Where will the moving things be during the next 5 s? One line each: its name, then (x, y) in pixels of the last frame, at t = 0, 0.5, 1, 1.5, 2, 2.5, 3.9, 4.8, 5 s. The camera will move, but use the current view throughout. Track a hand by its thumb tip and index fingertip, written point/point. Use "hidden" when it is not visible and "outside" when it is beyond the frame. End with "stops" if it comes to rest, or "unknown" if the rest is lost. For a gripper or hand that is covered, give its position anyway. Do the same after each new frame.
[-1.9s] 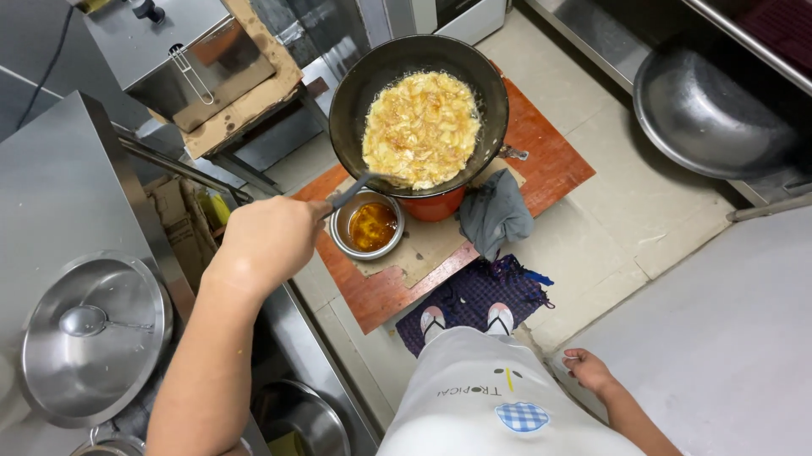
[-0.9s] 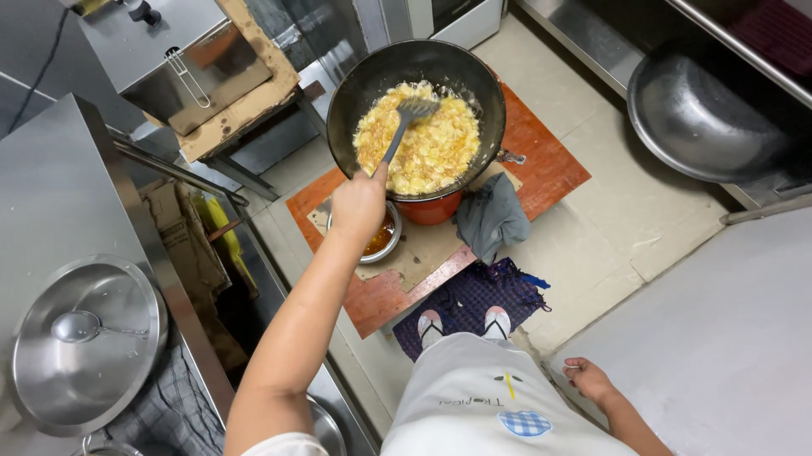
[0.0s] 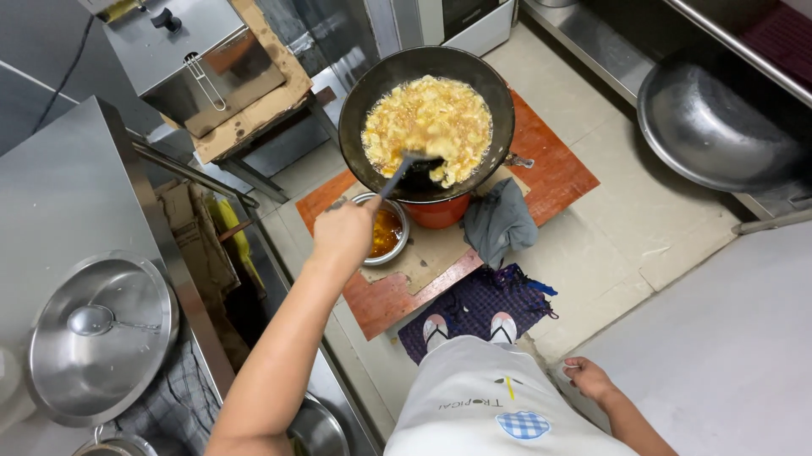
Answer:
gray slotted spatula: (395, 179) (404, 157) (394, 170) (397, 183) (402, 186) (419, 184) (383, 168) (401, 182) (385, 188)
left hand: (346, 229)/(380, 191) (374, 207)/(390, 182) (371, 222)/(382, 193) (377, 230)/(386, 211) (387, 234)/(393, 216) (407, 229)/(411, 218) (366, 204)/(367, 190) (360, 241)/(383, 204) (343, 230)/(366, 206)

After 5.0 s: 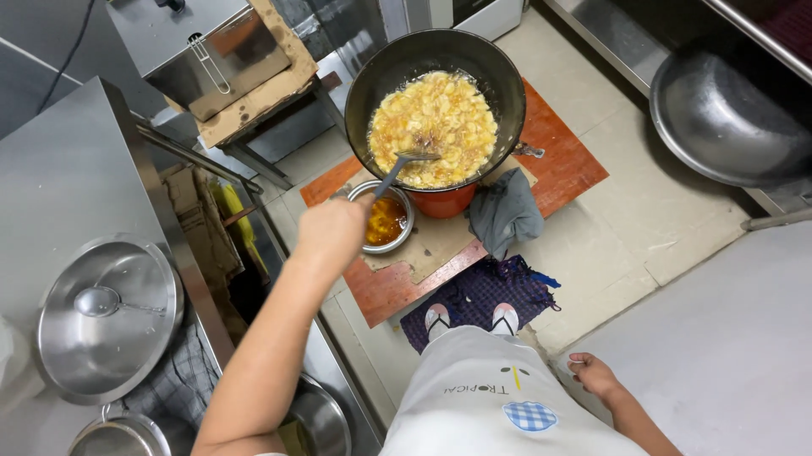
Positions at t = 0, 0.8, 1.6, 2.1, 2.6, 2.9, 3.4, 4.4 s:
gray slotted spatula: (391, 176) (391, 131) (406, 176) (426, 178) (435, 164) (411, 176) (384, 126) (368, 137)
left hand: (348, 218)/(372, 194) (362, 186)/(380, 155) (375, 223)/(389, 207) (402, 222)/(411, 214) (413, 209)/(419, 189) (397, 220)/(401, 215) (366, 167)/(367, 152) (355, 180)/(359, 167)

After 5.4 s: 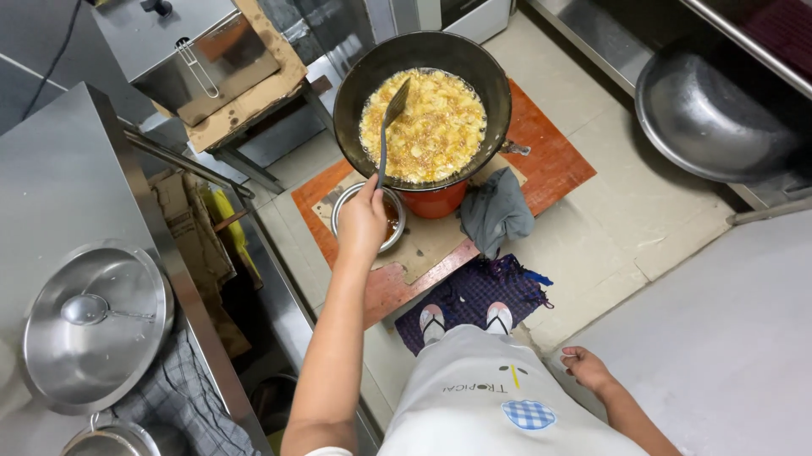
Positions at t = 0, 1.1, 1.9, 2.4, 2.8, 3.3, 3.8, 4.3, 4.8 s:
gray slotted spatula: (383, 147) (415, 185) (396, 150) (372, 174) (373, 171) (359, 178) (361, 179) stops
left hand: (377, 191)/(373, 176) (395, 231)/(399, 213) (391, 200)/(387, 182) (367, 233)/(367, 210) (368, 244)/(367, 222) (363, 250)/(355, 230) (364, 250)/(357, 230) stops
right hand: (560, 354)/(560, 351) (560, 360)/(560, 356) (557, 350)/(555, 345) (546, 322)/(546, 320) (481, 218)/(480, 215) (467, 186)/(463, 179) stops

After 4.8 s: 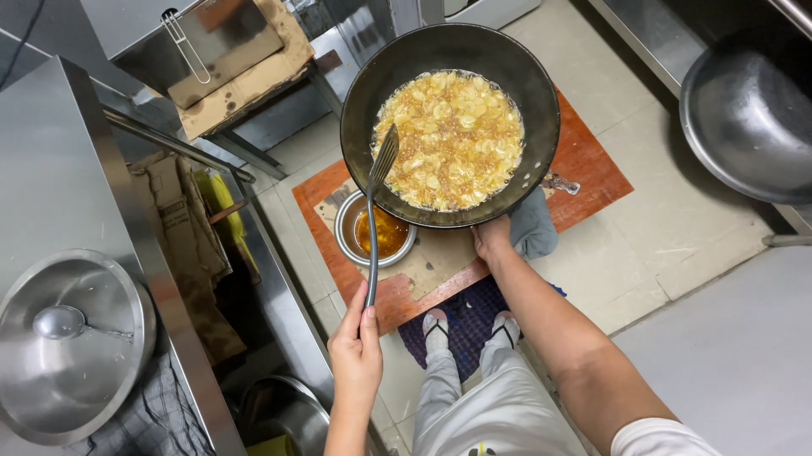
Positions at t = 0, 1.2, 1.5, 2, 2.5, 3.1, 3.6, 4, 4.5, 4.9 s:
gray slotted spatula: (372, 223) (373, 225) (374, 225) (374, 251) (409, 196) (431, 159) (401, 220) (384, 252) (427, 177) (427, 161)
left hand: (370, 313)/(363, 286) (369, 315)/(364, 287) (370, 316)/(365, 288) (308, 335)/(337, 292) (377, 250)/(385, 229) (389, 214)/(411, 186) (373, 285)/(374, 246) (345, 294)/(354, 274) (401, 227)/(401, 208) (388, 216)/(408, 187)
right hand: (485, 210)/(481, 200) (487, 212)/(484, 200) (486, 210)/(482, 201) (510, 262)/(512, 257) (601, 346)/(601, 346) (604, 376)/(605, 373) (587, 373)/(588, 367) (586, 382)/(587, 376) (592, 389)/(592, 383) (592, 391)/(592, 385)

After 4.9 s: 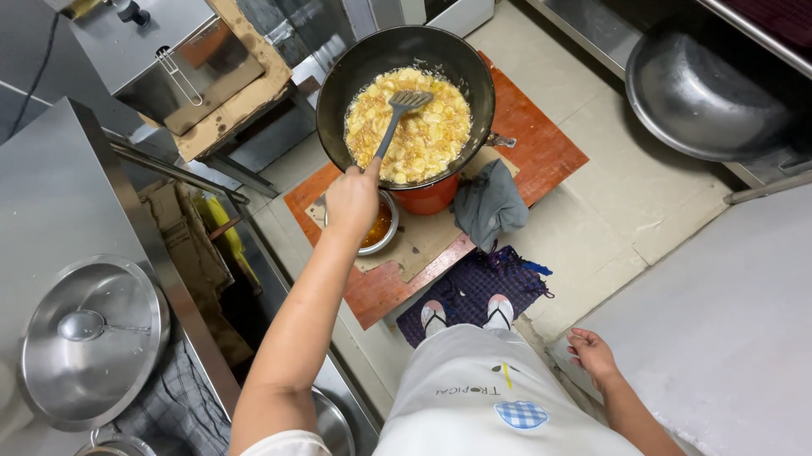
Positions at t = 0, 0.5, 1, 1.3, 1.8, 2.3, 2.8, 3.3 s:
gray slotted spatula: (388, 132) (355, 176) (353, 174) (361, 137) (388, 148) (381, 177) (394, 160) (390, 158)
gray cloth: (490, 204) (490, 204) (490, 204) (490, 204) (490, 204) (490, 204) (495, 197) (574, 170)
left hand: (362, 182)/(376, 156) (328, 223)/(335, 202) (317, 219)/(335, 201) (348, 192)/(349, 162) (371, 197)/(374, 182) (340, 234)/(350, 210) (369, 213)/(372, 192) (366, 211)/(369, 193)
right hand: (569, 332)/(570, 329) (562, 329)/(563, 325) (562, 332)/(564, 329) (566, 336)/(567, 334) (548, 317)/(554, 313) (506, 240)/(520, 236) (482, 215)/(488, 212) (644, 158)/(654, 140)

